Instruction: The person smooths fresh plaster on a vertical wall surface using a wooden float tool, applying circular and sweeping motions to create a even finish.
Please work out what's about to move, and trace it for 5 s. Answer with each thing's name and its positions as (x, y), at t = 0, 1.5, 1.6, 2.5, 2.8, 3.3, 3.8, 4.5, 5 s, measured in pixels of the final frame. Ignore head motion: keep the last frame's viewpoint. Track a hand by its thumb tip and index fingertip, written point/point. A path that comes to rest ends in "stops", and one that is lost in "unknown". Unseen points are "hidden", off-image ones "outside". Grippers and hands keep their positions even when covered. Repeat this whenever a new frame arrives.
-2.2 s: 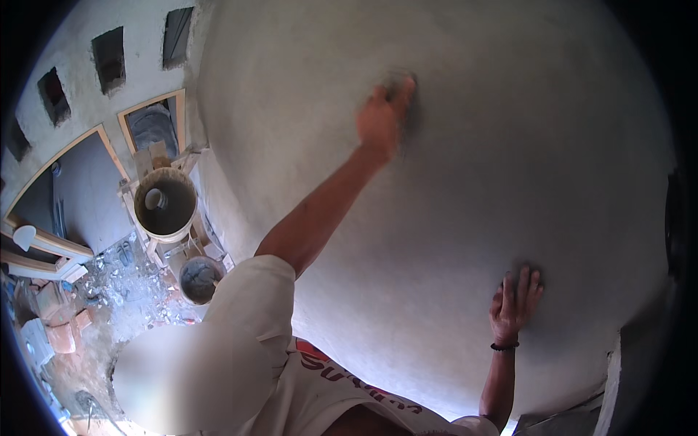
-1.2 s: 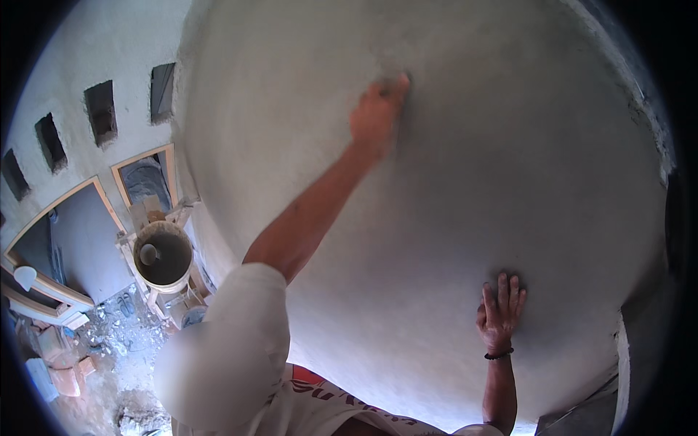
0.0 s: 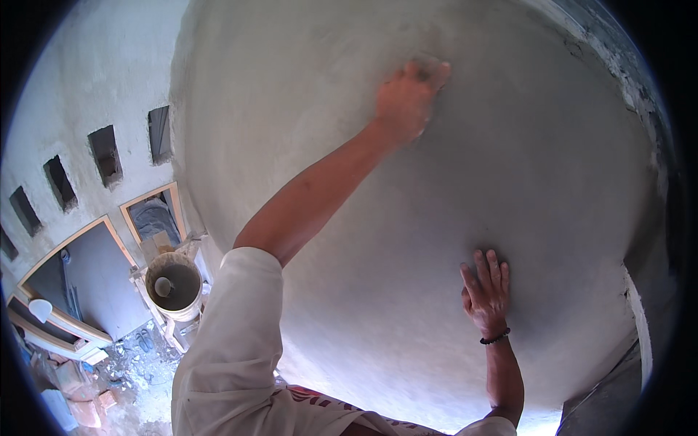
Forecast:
small plastering float: (425, 89) (178, 286) (178, 295) (186, 293) (190, 292) (276, 208) (376, 23) (382, 47) (422, 53)
left hand: (425, 84)/(442, 62) (185, 286)/(183, 283) (188, 290)/(186, 290) (178, 282)/(177, 284) (186, 282)/(187, 281) (284, 206)/(282, 185) (394, 32)/(401, 17) (395, 51)/(408, 32) (422, 51)/(438, 35)

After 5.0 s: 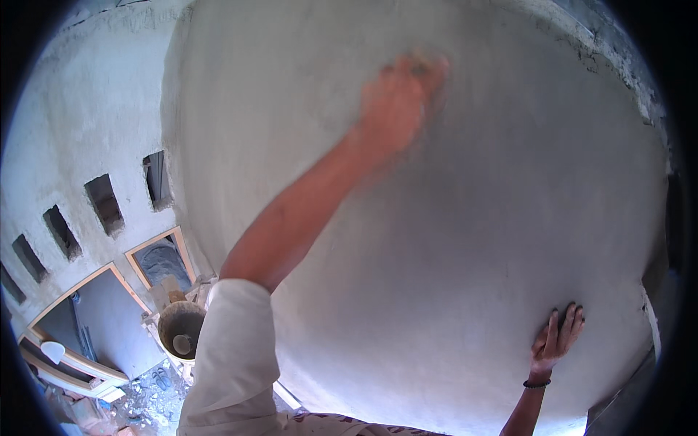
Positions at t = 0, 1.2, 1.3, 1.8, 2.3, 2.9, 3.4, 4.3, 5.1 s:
small plastering float: (417, 87) (362, 58) (373, 134) (390, 157) (375, 78) (407, 130) (410, 97) (385, 110) (416, 118)
left hand: (417, 85)/(432, 63) (376, 63)/(380, 44) (380, 132)/(382, 118) (387, 123)/(389, 100) (383, 86)/(387, 70) (413, 122)/(423, 102) (419, 99)/(428, 80) (392, 116)/(411, 91) (423, 105)/(434, 87)

